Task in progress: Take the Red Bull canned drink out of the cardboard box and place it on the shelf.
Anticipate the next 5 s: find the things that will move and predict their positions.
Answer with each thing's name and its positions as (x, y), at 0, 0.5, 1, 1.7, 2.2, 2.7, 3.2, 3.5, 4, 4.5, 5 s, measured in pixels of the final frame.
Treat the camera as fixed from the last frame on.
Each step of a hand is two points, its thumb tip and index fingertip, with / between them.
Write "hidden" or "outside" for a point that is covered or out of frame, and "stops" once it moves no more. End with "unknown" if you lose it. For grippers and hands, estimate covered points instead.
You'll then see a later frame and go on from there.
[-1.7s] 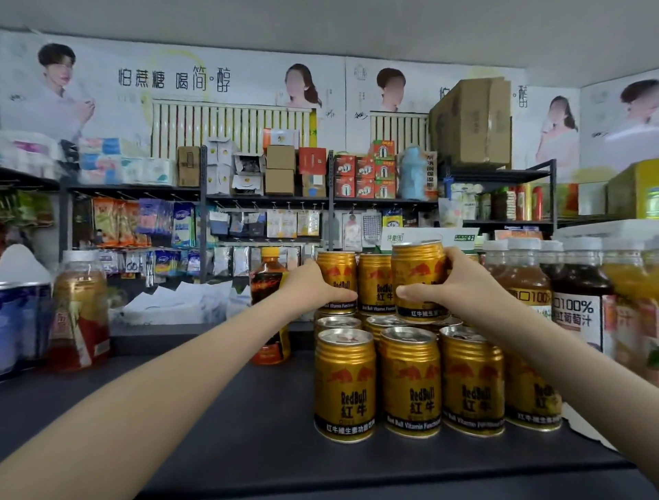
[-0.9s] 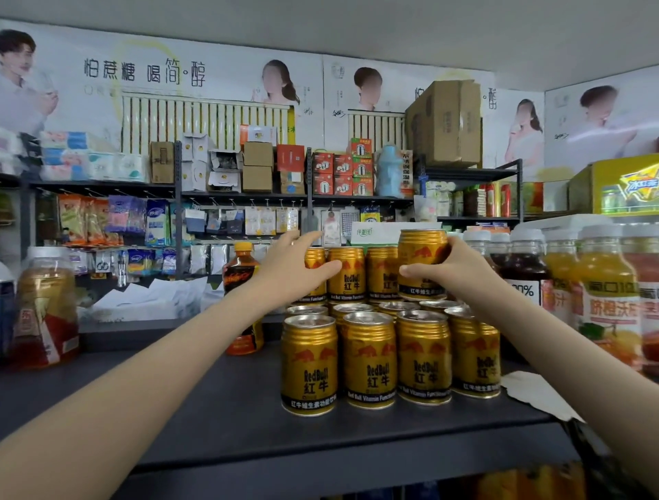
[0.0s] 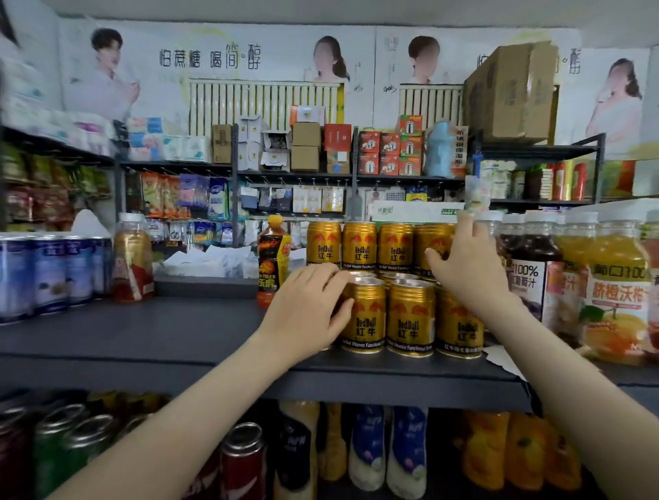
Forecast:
left hand: (348, 300)/(343, 285) outside/(51, 449) unknown
right hand: (428, 250)/(461, 212) (84, 490)/(102, 414) unknown

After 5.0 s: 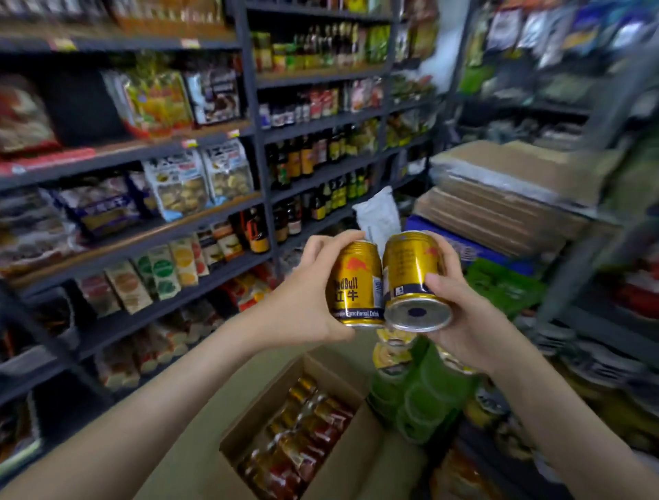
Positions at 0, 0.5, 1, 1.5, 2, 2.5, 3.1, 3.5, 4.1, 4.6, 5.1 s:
gold Red Bull can: (356, 283) outside hidden hidden hidden hidden hidden hidden hidden hidden hidden
gold Red Bull can: (415, 280) outside hidden hidden hidden hidden hidden hidden hidden hidden hidden
left hand: (361, 330)/(370, 233) outside unknown
right hand: (425, 291)/(413, 231) outside unknown

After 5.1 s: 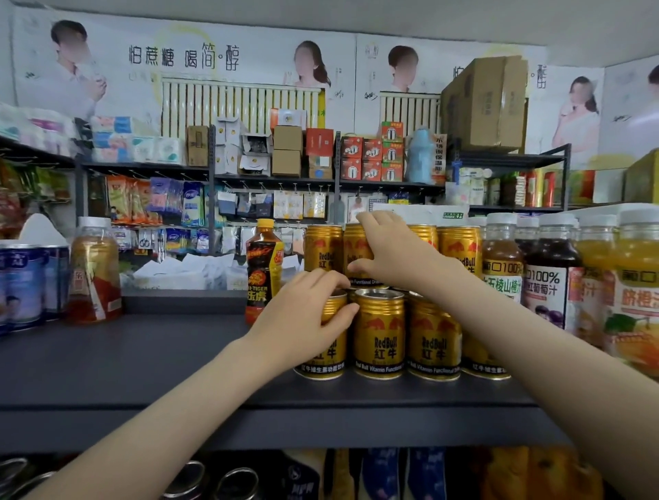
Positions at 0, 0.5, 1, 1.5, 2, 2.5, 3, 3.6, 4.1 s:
left hand: (359, 302)/(355, 277) (361, 327)/(345, 267) (359, 331)/(344, 279) (360, 320)/(327, 267) outside unknown
right hand: (345, 261)/(354, 213) (361, 271)/(359, 209) (387, 262)/(372, 218) (396, 252)/(370, 208) outside/(81, 472) unknown

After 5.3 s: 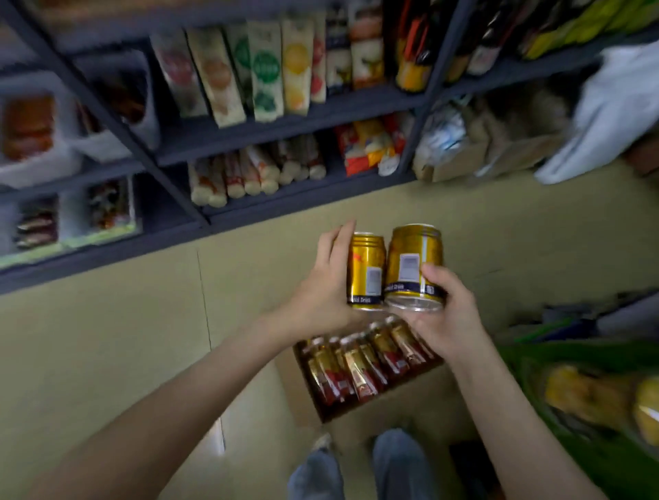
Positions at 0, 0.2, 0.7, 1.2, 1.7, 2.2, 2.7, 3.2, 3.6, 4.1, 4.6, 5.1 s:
gold Red Bull can: (366, 270) (498, 241) hidden hidden hidden hidden hidden hidden hidden hidden hidden hidden
left hand: (392, 315)/(352, 218) (564, 397)/(471, 78) unknown

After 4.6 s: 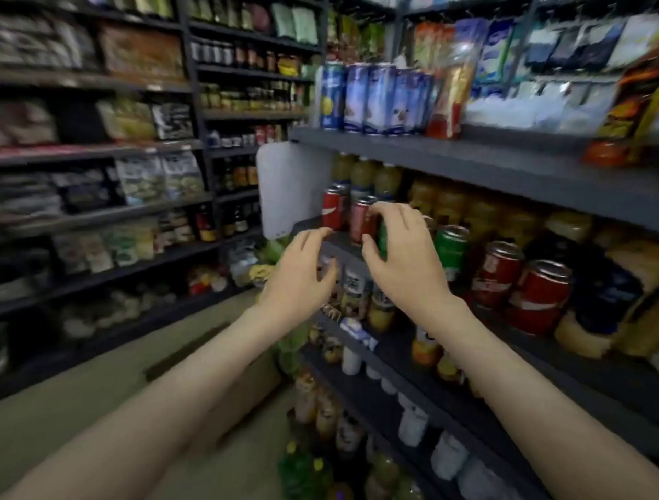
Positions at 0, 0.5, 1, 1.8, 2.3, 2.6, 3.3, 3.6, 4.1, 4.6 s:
gold Red Bull can: hidden (213, 360) (213, 360) (213, 360) (199, 366) (192, 365) (168, 338) (136, 270) (151, 170) (211, 129)
gold Red Bull can: hidden (224, 354) (224, 354) (224, 354) (224, 354) (224, 354) (194, 333) (166, 272) (176, 174) (247, 134)
left hand: (335, 257)/(329, 226) (108, 301)/(105, 281) (105, 301)/(102, 292) (172, 370)/(169, 365) (192, 370)/(187, 366) (196, 365)/(186, 363) (167, 334)/(170, 339) (136, 267)/(144, 272) (144, 174)/(155, 173) (189, 136)/(214, 121)
right hand: (367, 236)/(371, 209) (150, 275)/(153, 257) (155, 288)/(160, 279) (201, 361)/(204, 351) (192, 369)/(198, 366) (196, 357)/(204, 360) (186, 333)/(192, 333) (152, 269)/(166, 270) (144, 169)/(176, 166) (195, 136)/(248, 111)

